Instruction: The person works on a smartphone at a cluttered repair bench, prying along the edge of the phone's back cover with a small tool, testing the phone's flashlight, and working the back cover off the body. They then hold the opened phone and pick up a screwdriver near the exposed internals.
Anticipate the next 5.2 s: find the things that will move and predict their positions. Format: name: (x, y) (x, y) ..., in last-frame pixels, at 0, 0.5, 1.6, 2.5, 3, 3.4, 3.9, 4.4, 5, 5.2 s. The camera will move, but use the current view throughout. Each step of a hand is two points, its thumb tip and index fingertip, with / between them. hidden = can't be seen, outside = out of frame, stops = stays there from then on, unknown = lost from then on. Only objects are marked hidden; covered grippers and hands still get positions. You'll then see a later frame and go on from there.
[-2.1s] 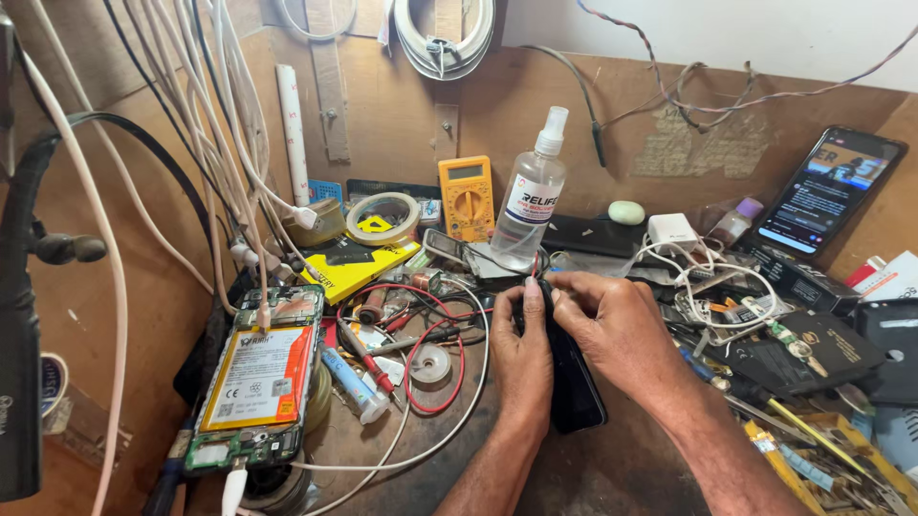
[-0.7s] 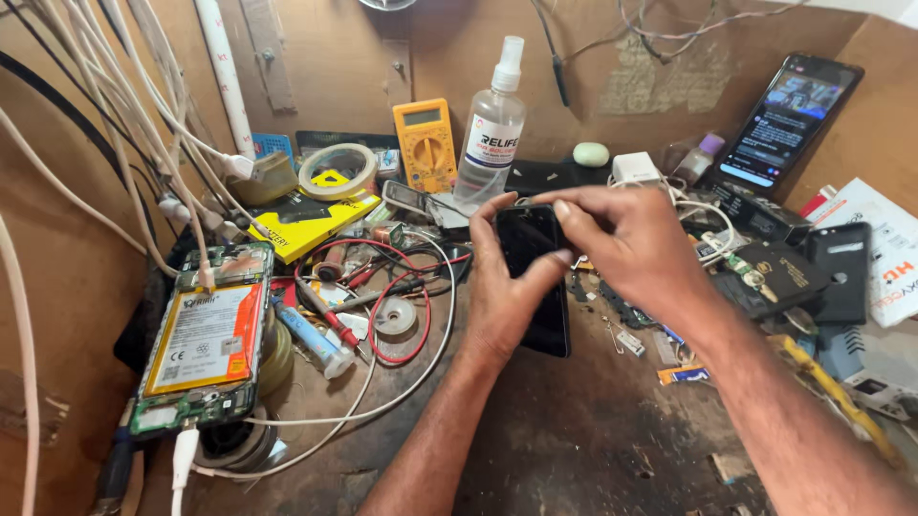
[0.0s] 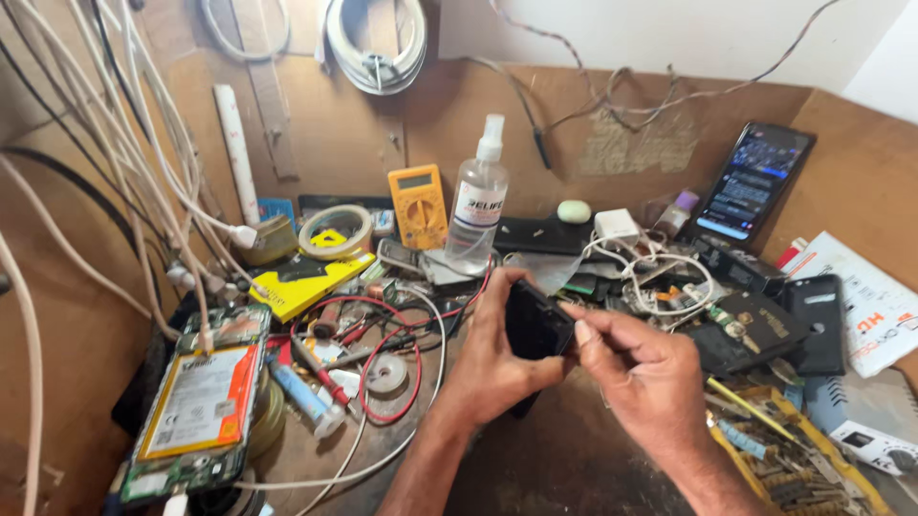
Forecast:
black smartphone with white sticker on its back: (534, 333) (535, 332) (560, 340) (569, 339) (586, 318) (541, 359) (533, 370) (514, 371) (519, 373) (522, 374)
left hand: (564, 362)/(527, 284) (566, 364)/(526, 285) (576, 380)/(553, 296) (580, 382)/(540, 247) (574, 318)/(506, 266) (474, 282)/(501, 313) (480, 287)/(502, 309) (474, 282)/(480, 317) (476, 279)/(484, 315) (480, 278)/(488, 310)
right hand: (581, 332)/(570, 307) (581, 336)/(565, 317) (585, 314)/(575, 318) (575, 302)/(558, 301) (650, 273)/(634, 266) (606, 365)/(597, 335) (593, 395)/(589, 366) (571, 420)/(565, 396) stops

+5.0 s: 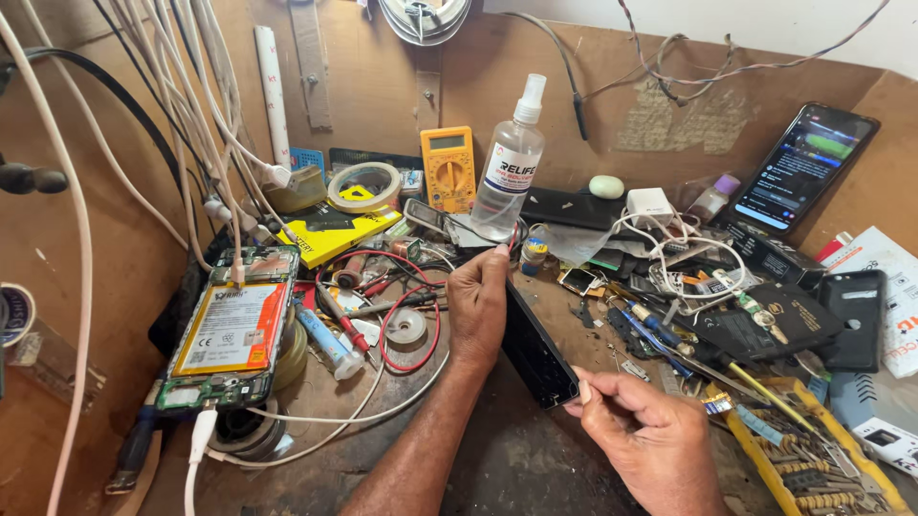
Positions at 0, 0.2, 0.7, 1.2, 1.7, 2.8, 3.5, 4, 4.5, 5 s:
black smartphone with white sticker on its back: (534, 344) (536, 345) (538, 346) (532, 343) (530, 342) (531, 339) (552, 317) (511, 291) (505, 288) (498, 285)
left hand: (499, 248)/(504, 284) (502, 247)/(507, 280) (503, 249)/(508, 288) (487, 251)/(495, 287) (483, 251)/(494, 286) (482, 252)/(486, 286) (526, 269)/(497, 266) (531, 279)/(502, 254) (538, 305)/(509, 252) (511, 283)/(493, 246)
right hand: (582, 397)/(579, 376) (585, 397)/(581, 374) (584, 392)/(577, 373) (597, 377)/(582, 359) (581, 386)/(574, 360) (576, 373)/(572, 347) (624, 328)/(605, 310) (561, 313)/(577, 265) (546, 329)/(568, 268) (558, 317)/(579, 263)

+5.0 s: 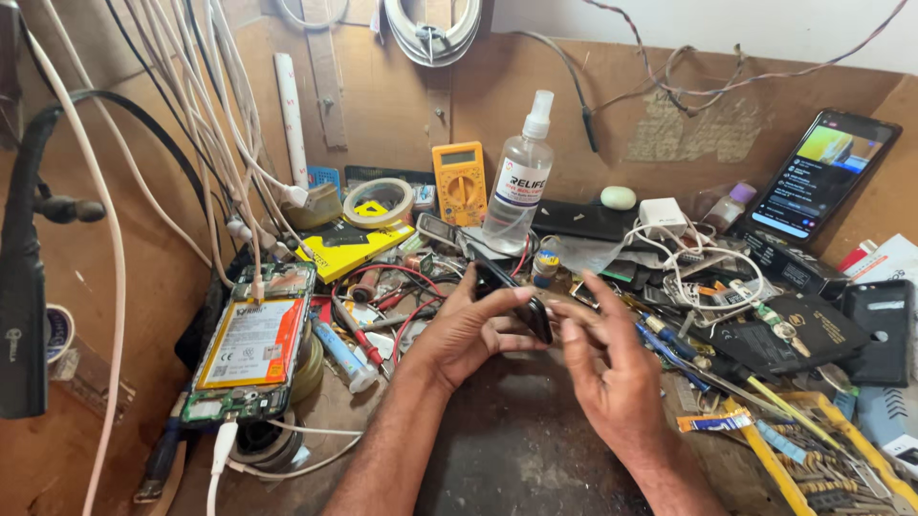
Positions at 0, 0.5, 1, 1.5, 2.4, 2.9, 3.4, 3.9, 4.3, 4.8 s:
black smartphone with white sticker on its back: (511, 297) (504, 286) (507, 288) (511, 291) (510, 288) (504, 290) (495, 302) (507, 302) (505, 310) (495, 315)
left hand: (523, 295)/(506, 258) (499, 282)/(508, 275) (506, 285)/(508, 267) (517, 284)/(516, 267) (516, 286)/(515, 258) (508, 291)/(508, 255) (469, 265)/(506, 269) (495, 286)/(476, 265) (495, 246)/(516, 255) (481, 245)/(511, 286)
right hand: (571, 329)/(591, 275) (551, 331)/(550, 307) (547, 334)/(548, 312) (549, 335)/(553, 305) (558, 328)/(558, 302) (588, 316)/(589, 305) (583, 319)/(584, 311) (581, 320)/(580, 303) (537, 336)/(542, 290) (510, 349)/(520, 291)

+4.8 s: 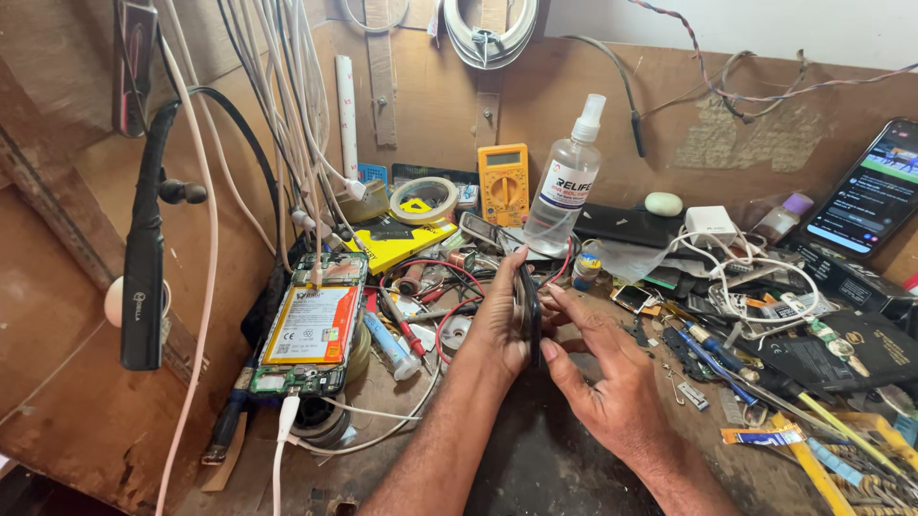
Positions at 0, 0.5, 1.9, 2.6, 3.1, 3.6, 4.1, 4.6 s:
black smartphone with white sticker on its back: (531, 315) (528, 319) (533, 321) (535, 325) (534, 321) (542, 322) (545, 325) (555, 326)
left hand: (518, 246)/(546, 288) (525, 253)/(537, 291) (530, 255)/(549, 285) (532, 259)/(544, 265) (533, 259)/(544, 256) (538, 265)/(542, 257) (524, 263)/(548, 280) (537, 265)/(559, 282)
right hand: (546, 349)/(559, 292) (539, 350)/(543, 292) (547, 326)/(542, 296) (549, 355)/(545, 302) (545, 364)/(544, 302) (558, 343)/(546, 302) (558, 330)/(549, 301) (567, 300)/(555, 297)

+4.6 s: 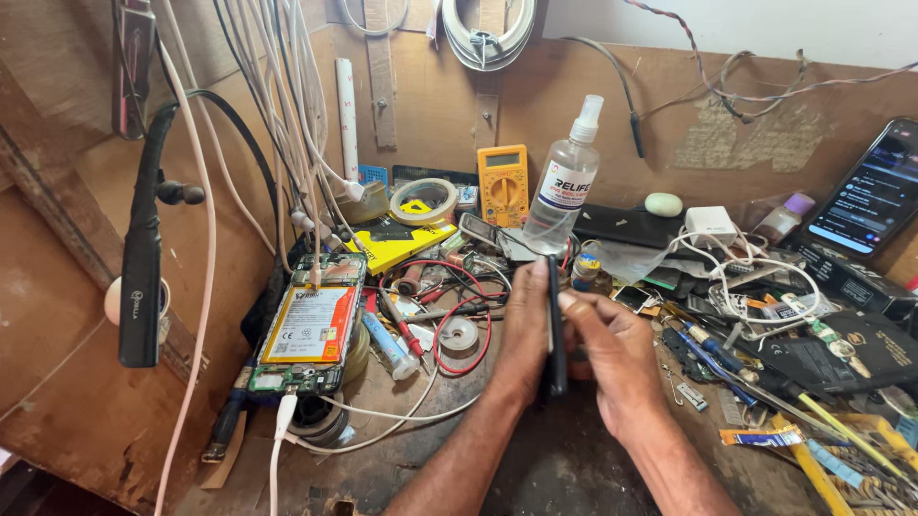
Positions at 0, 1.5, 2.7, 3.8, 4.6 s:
black smartphone with white sticker on its back: (555, 327) (563, 321) (581, 306) stops
left hand: (537, 265)/(559, 283) (535, 263)/(560, 264) (591, 292)/(551, 257) (597, 295)/(554, 257) (601, 298)/(559, 254)
right hand: (567, 301)/(555, 297) (637, 318)/(601, 313) (618, 357)/(616, 330) (625, 360)/(644, 317) (620, 366)/(633, 320)

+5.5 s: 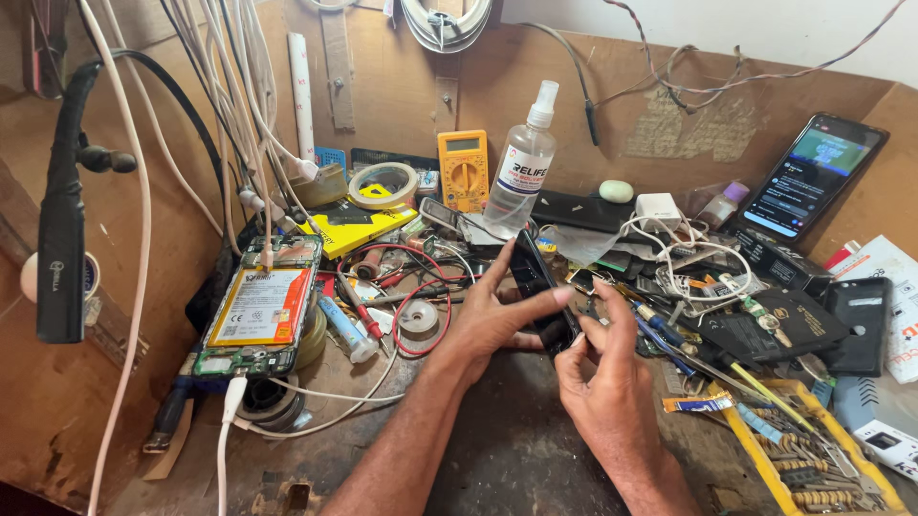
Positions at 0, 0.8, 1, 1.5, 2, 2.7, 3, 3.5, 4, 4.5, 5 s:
black smartphone with white sticker on its back: (545, 295) (539, 291) (538, 289) (535, 289) (527, 284) (527, 282) (530, 285) (525, 281) (506, 286) (519, 294) (514, 293)
left hand: (560, 297)/(513, 243) (556, 319)/(505, 248) (550, 319)/(506, 247) (532, 287)/(506, 254) (528, 273)/(521, 254) (534, 273)/(527, 255) (534, 275)/(525, 255) (532, 278)/(519, 247) (502, 266)/(511, 259) (512, 279)/(511, 267) (506, 245)/(511, 256)
right hand: (576, 340)/(609, 282) (566, 342)/(608, 283) (564, 344)/(603, 284) (580, 333)/(579, 315) (567, 327)/(568, 305) (565, 327)/(568, 290) (566, 323)/(570, 292) (568, 330)/(569, 296) (567, 329)/(572, 311) (581, 324)/(584, 309) (582, 322)/(578, 303)

